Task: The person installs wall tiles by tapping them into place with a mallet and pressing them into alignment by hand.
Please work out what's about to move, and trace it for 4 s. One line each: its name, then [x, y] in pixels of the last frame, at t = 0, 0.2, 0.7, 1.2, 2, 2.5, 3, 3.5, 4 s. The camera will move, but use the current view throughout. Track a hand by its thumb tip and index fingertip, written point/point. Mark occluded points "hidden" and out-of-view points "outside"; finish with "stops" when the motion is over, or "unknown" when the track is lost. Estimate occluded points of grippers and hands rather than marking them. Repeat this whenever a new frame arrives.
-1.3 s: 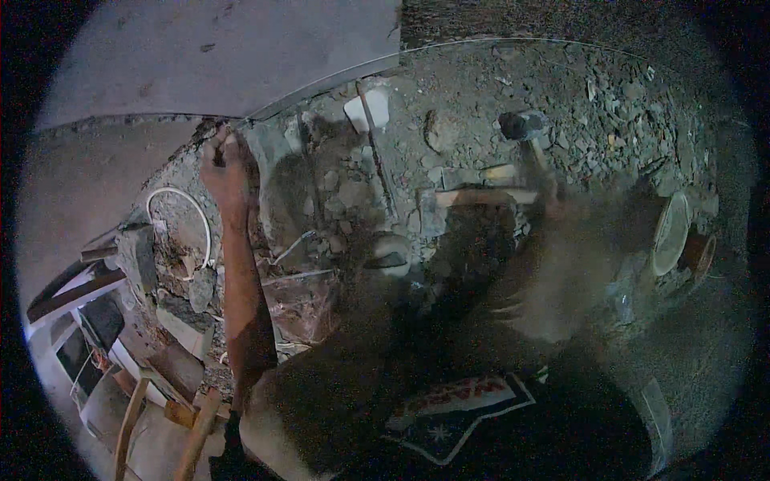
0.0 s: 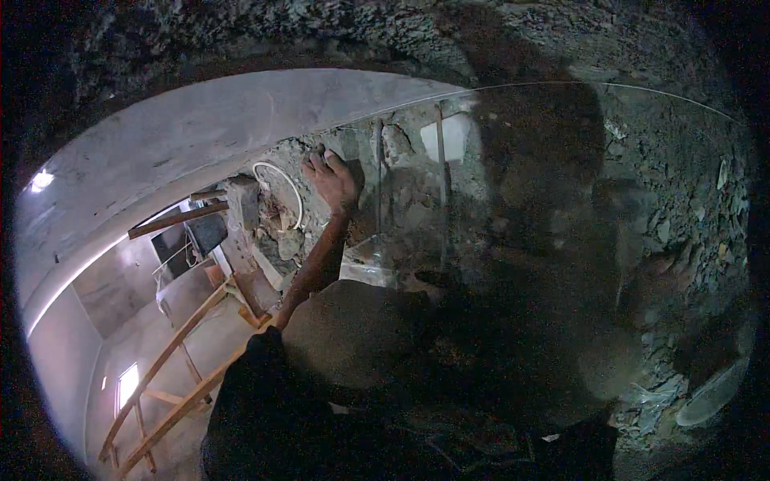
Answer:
short steel chisel: [378, 174] [378, 174] [378, 174] [378, 174] [378, 174] [378, 174] [380, 176] [388, 163] [347, 194]
left hand: [326, 155]/[313, 151] [325, 156]/[311, 154] [325, 156]/[313, 151] [329, 153]/[320, 148] [321, 132]/[310, 123] [304, 130]/[306, 119] [307, 126]/[317, 114] [310, 114]/[317, 107] [359, 187]/[358, 178]
right hand: [661, 238]/[679, 232] [658, 237]/[676, 231] [660, 238]/[676, 232] [667, 237]/[679, 230] [547, 165]/[565, 138] [401, 160]/[414, 150] [395, 172]/[408, 174] [408, 168]/[412, 169] [431, 154]/[439, 142]

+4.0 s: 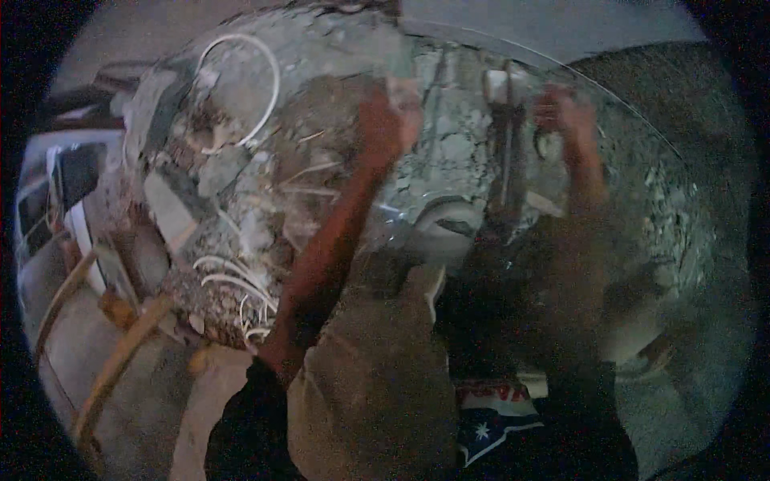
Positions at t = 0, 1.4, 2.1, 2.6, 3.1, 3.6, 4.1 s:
small brush with a pale handle: hidden [569, 186] [508, 131] [349, 14] [360, 12] [361, 12] [359, 20]
left hand: [412, 95]/[403, 88] [467, 153]/[466, 142] [502, 133]/[506, 127] [337, 32]/[333, 30] [350, 35]/[341, 15] [341, 34]/[338, 15] [346, 41]/[341, 16]
right hand: [551, 92]/[536, 88] [563, 215]/[566, 196] [512, 168]/[514, 151] [614, 205]/[620, 196] [636, 222]/[640, 203] [627, 216]/[631, 212] [620, 214]/[627, 214]

